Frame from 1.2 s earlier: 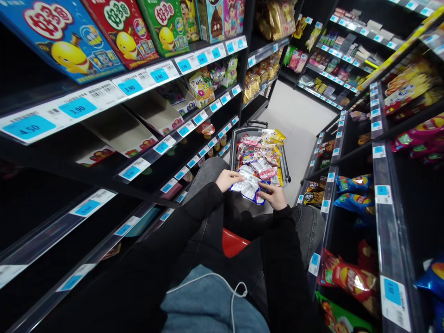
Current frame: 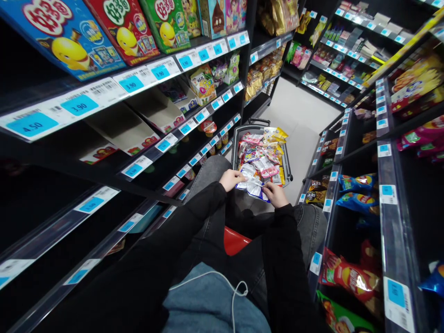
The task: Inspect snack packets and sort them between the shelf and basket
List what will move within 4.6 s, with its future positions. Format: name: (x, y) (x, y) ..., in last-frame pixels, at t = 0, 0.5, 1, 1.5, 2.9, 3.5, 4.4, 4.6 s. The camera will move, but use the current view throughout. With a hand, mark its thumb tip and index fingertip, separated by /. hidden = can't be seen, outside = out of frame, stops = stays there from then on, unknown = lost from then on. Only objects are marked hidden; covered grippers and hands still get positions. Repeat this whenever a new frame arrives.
left hand: (247, 179)/(244, 182) (246, 176)/(242, 179) (246, 176)/(241, 180) (247, 177)/(241, 180) (248, 174)/(244, 163) (245, 174)/(250, 171) stops
right hand: (263, 188)/(261, 190) (264, 187)/(260, 188) (260, 188)/(261, 188) (262, 186)/(261, 189) (267, 182)/(272, 178) (269, 187)/(271, 173) stops

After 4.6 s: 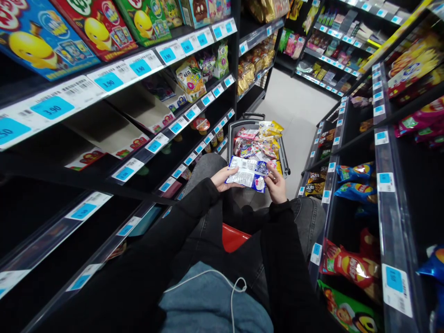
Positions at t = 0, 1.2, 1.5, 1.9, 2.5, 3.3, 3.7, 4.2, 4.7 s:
left hand: (240, 169)/(244, 168) (237, 164)/(246, 170) (237, 166)/(233, 176) (236, 161)/(235, 172) (237, 162)/(240, 170) (241, 177)/(247, 172) (242, 180)/(248, 173) stops
right hand: (265, 177)/(266, 166) (262, 175)/(267, 172) (263, 174)/(267, 172) (264, 172)/(267, 170) (259, 178)/(258, 175) (255, 181)/(257, 179) (255, 182)/(253, 180) (259, 180)/(253, 181) (253, 181)/(253, 186)

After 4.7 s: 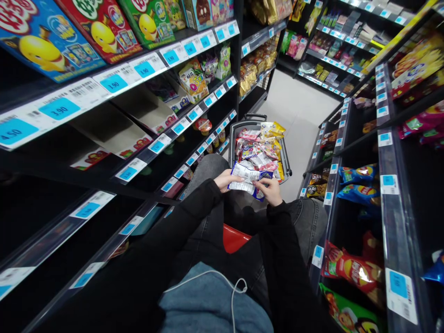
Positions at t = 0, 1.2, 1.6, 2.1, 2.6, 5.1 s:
left hand: (245, 181)/(248, 174) (247, 181)/(247, 176) (248, 183)/(248, 174) (246, 177)/(245, 170) (248, 177)/(244, 180) (170, 99)/(164, 98)
right hand: (254, 181)/(254, 187) (258, 183)/(259, 180) (257, 180)/(259, 180) (262, 180)/(262, 176) (260, 182)/(262, 180) (251, 168)/(250, 170)

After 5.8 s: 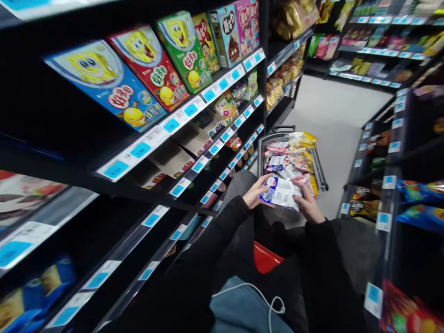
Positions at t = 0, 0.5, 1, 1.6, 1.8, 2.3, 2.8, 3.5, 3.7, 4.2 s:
purple and white grape gummy packets: (281, 192) (280, 198) (282, 193) (284, 206) (288, 192) (287, 192) (285, 196) (285, 201) (285, 199) (285, 197)
left hand: (271, 191)/(273, 175) (278, 203)/(279, 196) (275, 192)/(278, 182) (280, 209)/(285, 192) (277, 194)/(275, 176) (277, 193)/(278, 186) (277, 190)/(274, 191) (278, 192)/(280, 191) (278, 198)/(283, 188) (280, 192)/(282, 188)
right hand: (293, 196)/(293, 182) (289, 207)/(293, 199) (292, 200)/(295, 196) unknown

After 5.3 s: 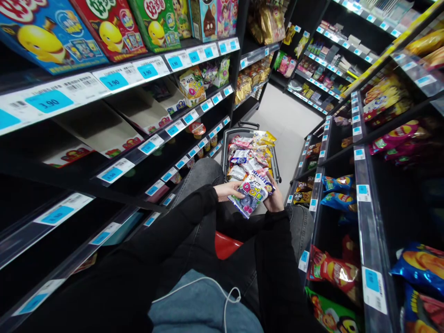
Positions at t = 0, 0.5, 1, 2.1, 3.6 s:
purple and white grape gummy packets: (250, 193) (252, 189) (255, 186) (251, 183) (244, 184)
left hand: (246, 199)/(252, 189) (244, 201)/(249, 190) (243, 193)/(250, 187) (244, 184)/(246, 174) (243, 186)/(239, 182)
right hand: (268, 184)/(263, 179) (264, 183)/(266, 179) (270, 183)/(271, 179) (270, 182)/(270, 173) (248, 187)/(253, 189)

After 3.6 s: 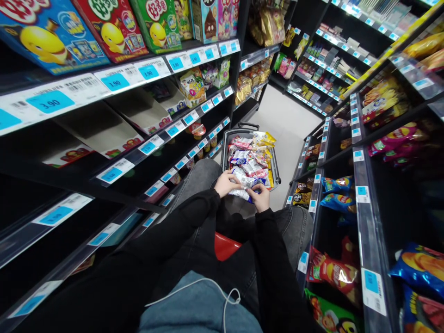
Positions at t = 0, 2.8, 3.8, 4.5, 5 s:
right hand: (248, 188)/(253, 190) (239, 189)/(239, 186) (239, 190)/(240, 187) (242, 186)/(242, 184) (263, 174)/(257, 169)

